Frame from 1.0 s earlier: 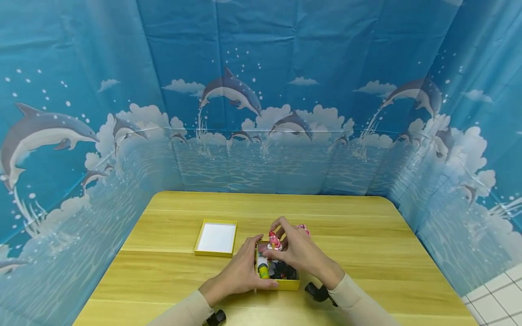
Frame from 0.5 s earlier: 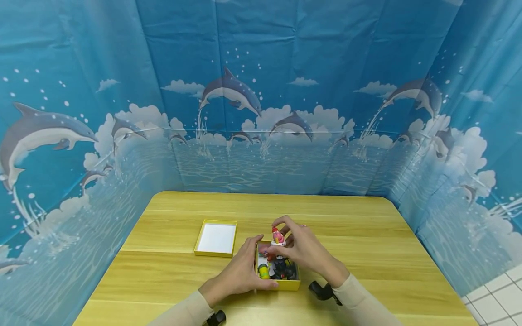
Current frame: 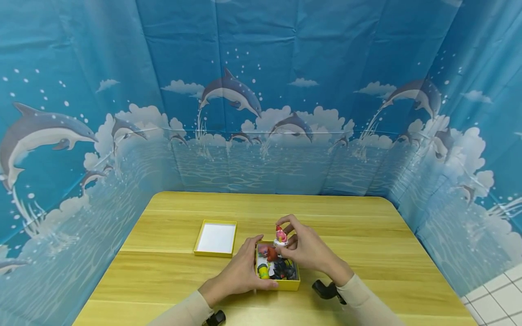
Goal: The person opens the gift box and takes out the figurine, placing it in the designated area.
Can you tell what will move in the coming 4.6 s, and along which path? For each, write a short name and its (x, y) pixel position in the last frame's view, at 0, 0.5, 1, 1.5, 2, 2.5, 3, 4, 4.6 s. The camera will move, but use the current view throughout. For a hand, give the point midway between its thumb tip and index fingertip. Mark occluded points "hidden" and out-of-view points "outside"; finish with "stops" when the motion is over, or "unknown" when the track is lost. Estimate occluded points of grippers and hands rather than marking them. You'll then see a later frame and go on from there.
pink bear figurine with white base: (281, 237) (286, 233) (294, 228) (300, 226) (306, 224) (314, 225) (321, 225) (325, 232) (324, 232)
right hand: (284, 238) (290, 234) (296, 229) (303, 225) (309, 223) (315, 224) (323, 224) (326, 232) (325, 234)

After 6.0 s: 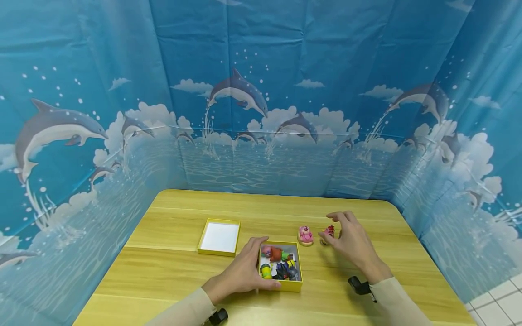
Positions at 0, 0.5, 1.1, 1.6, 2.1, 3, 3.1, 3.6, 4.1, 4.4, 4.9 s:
right hand: (331, 225) (320, 232) (299, 259) (288, 274) (285, 269) (284, 269) (284, 269) (283, 264) (284, 263) (284, 258) (287, 254)

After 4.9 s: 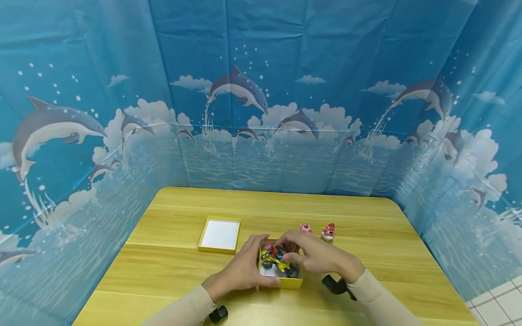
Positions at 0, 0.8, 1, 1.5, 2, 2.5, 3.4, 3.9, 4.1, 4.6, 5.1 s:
black and yellow figurine with pointed ears: (281, 257) (285, 250) (287, 248) (294, 243) (302, 240) (310, 236) (327, 228) (336, 223) (340, 222) (347, 220) (354, 222)
right hand: (287, 252) (291, 245) (293, 244) (301, 239) (307, 236) (316, 230) (333, 222) (342, 217) (345, 216) (353, 215) (358, 219)

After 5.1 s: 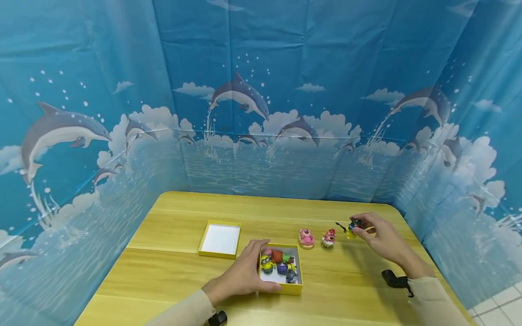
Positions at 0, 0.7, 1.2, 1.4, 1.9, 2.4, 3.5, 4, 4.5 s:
black and yellow figurine with pointed ears: (354, 227) (350, 235) (350, 239) stops
right hand: (358, 224) (355, 233) (354, 238) (354, 240) (354, 240) (354, 238) (348, 231) (333, 236) (318, 248)

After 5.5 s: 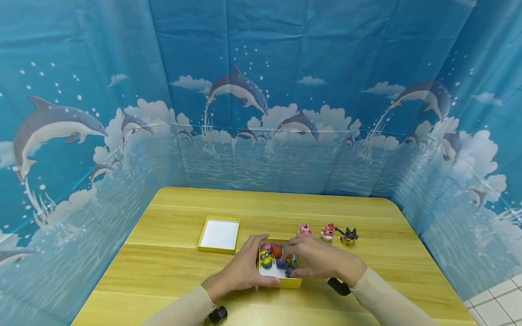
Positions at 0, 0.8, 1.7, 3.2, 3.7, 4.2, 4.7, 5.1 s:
small dark gray and purple figurine: (290, 271) (290, 268) (288, 267) (292, 248) (301, 242) (312, 236) (322, 234) (329, 232)
right hand: (295, 270) (292, 272) (291, 266) (295, 245) (305, 238) (315, 234) (324, 234) (332, 232)

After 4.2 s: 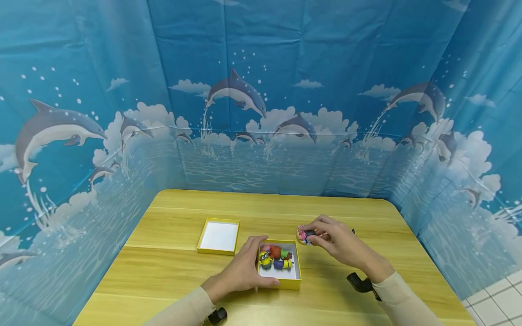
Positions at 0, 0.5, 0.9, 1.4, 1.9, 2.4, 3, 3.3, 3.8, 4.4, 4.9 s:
small dark gray and purple figurine: (310, 236) (320, 234) (327, 233) (337, 230) (346, 228) (356, 227) (365, 228) (367, 230) (367, 238) stops
right hand: (313, 235) (322, 234) (330, 233) (338, 229) (347, 226) (358, 224) (367, 225) (369, 228) (370, 237) stops

